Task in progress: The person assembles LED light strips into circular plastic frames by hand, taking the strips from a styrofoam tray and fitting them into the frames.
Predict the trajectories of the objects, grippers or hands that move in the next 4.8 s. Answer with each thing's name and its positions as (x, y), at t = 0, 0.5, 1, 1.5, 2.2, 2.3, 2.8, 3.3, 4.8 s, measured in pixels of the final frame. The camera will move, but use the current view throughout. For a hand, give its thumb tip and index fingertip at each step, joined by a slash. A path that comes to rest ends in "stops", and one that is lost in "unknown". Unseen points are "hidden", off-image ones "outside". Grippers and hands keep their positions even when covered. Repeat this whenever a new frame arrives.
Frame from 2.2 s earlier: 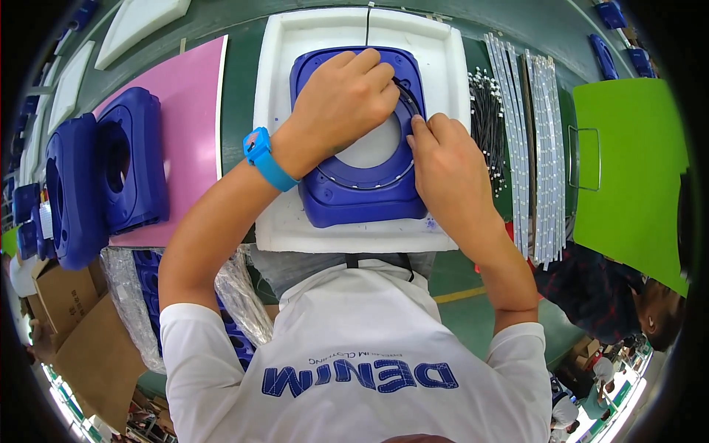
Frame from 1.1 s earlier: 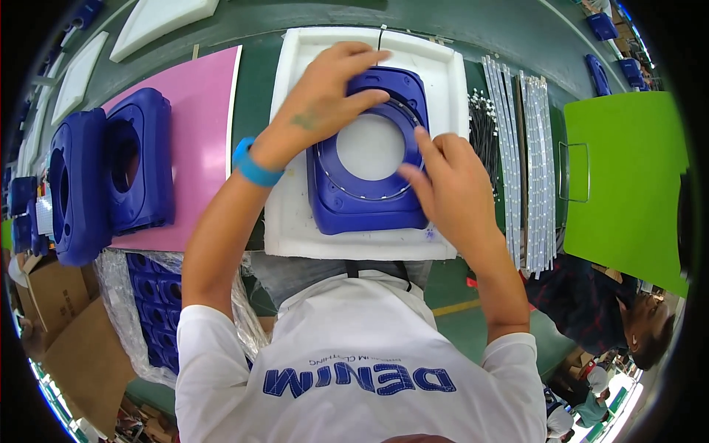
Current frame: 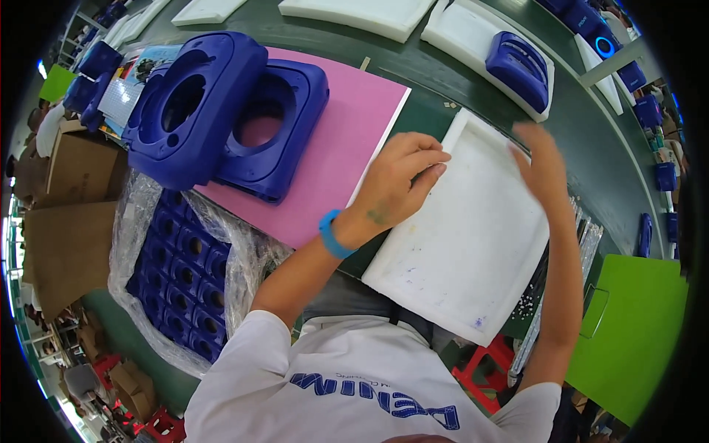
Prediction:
blue plastic frame with round opening: (191, 107) (193, 100) (289, 69) (200, 78) (469, 244) (471, 246) (468, 246) (468, 247) (467, 240)
left hand: (439, 169)/(444, 155) (236, 100)/(207, 62) (369, 103)/(319, 25) (250, 74)/(219, 57) (433, 245)/(440, 243) (430, 246)/(447, 246) (479, 207)/(500, 180) (488, 209)/(496, 174) (451, 226)/(454, 221)
right hand: (515, 149)/(519, 130) (477, 278)/(485, 260) (479, 274)/(486, 255) (476, 272)/(483, 253) (531, 261)/(535, 241) (523, 266)/(530, 247) (561, 271)/(565, 266) (551, 271)/(553, 274) (556, 295)/(558, 298)

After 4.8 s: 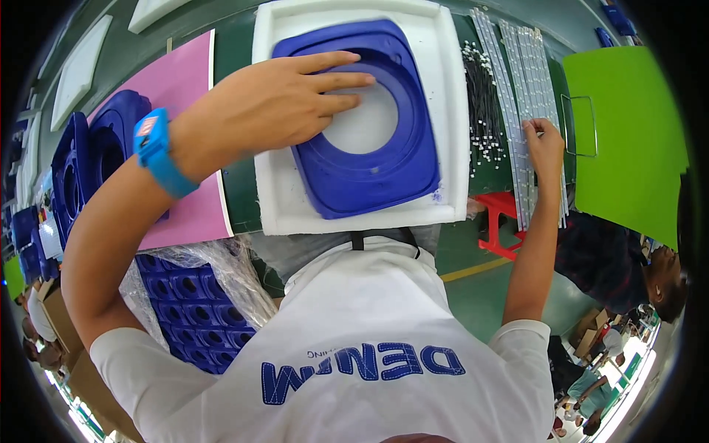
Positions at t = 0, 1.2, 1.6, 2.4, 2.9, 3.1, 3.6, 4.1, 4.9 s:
blue plastic frame with round opening: (357, 119) (346, 103) stops
flexible LED strip: hidden (560, 98) (263, 158) (327, 194) hidden hidden hidden hidden hidden
short black cable with white connectors: hidden hidden (373, 264) (392, 220) (405, 188) (345, 212) (349, 188) (345, 182) (343, 179)
left hand: (311, 119)/(312, 110) (362, 184)/(377, 111) (133, 23)/outside (293, 193)/(299, 182) (294, 192)/(298, 152) (299, 182)/(312, 148) (328, 190)/(341, 163) (331, 184)/(343, 155) (329, 179)/(343, 156)
right hand: (526, 122)/(531, 125) (567, 129)/(566, 125) (364, 246)/(361, 235) (387, 199)/(380, 192) (414, 174)/(407, 172) (352, 190)/(339, 186) (342, 198)/(341, 190) (351, 191)/(352, 183) (350, 178)/(345, 172)

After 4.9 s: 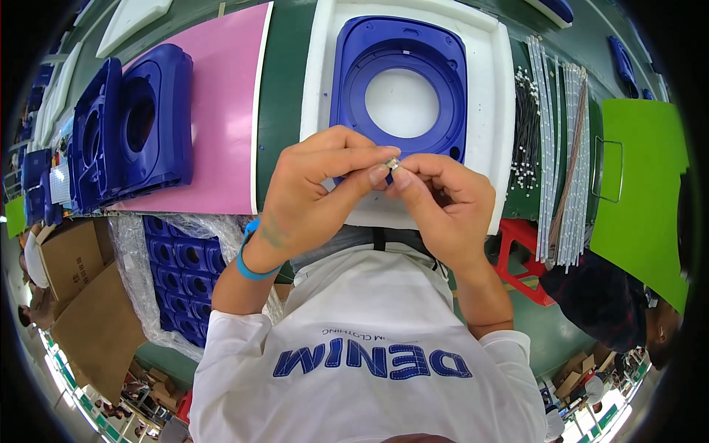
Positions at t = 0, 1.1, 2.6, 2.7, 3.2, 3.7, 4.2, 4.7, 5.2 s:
short black cable with white connectors: (391, 177) (423, 97) (417, 89) (415, 87) (422, 86) (418, 88) (421, 91) (358, 50) (402, 37)
left hand: (377, 174)/(397, 154) (375, 150)/(392, 138) (375, 136)/(387, 116) (376, 133)/(387, 113) (377, 137)/(387, 114) (380, 141)/(388, 116) (380, 141)/(388, 116) (326, 91)/(329, 74) (365, 55)/(368, 47)
right hand: (399, 177)/(394, 170) (431, 71)/(423, 62) (426, 62)/(425, 59) (426, 61)/(427, 60) (419, 55)/(420, 48) (415, 58)/(414, 51) (418, 54)/(417, 46) (419, 21)/(410, 7) (356, 8)/(381, 41)

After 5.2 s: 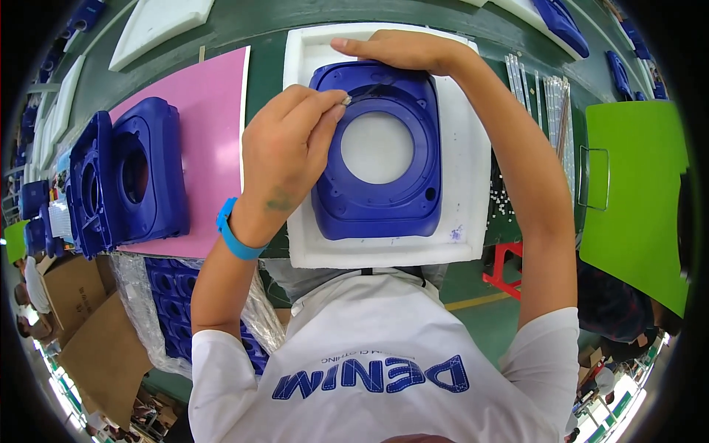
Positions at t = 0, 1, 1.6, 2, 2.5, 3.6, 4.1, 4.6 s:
flexible LED strip: hidden (279, 194) (396, 203) (390, 193) (377, 201) (377, 204) stops
short black cable with white connectors: (374, 89) (426, 58) stops
left hand: (340, 111)/(342, 102) (359, 97)/(362, 96) (359, 96)/(367, 92) (358, 98)/(379, 88) (369, 94)/(380, 63) (387, 120)/(400, 106) (388, 122)/(402, 108) (367, 243)/(367, 201)
right hand: (329, 56)/(359, 80) (276, 291)/(257, 280) (472, 208)/(473, 182) (472, 164)/(476, 131) (441, 149)/(448, 105) (433, 168)/(428, 140) (418, 168)/(430, 143) (432, 186)/(444, 154)

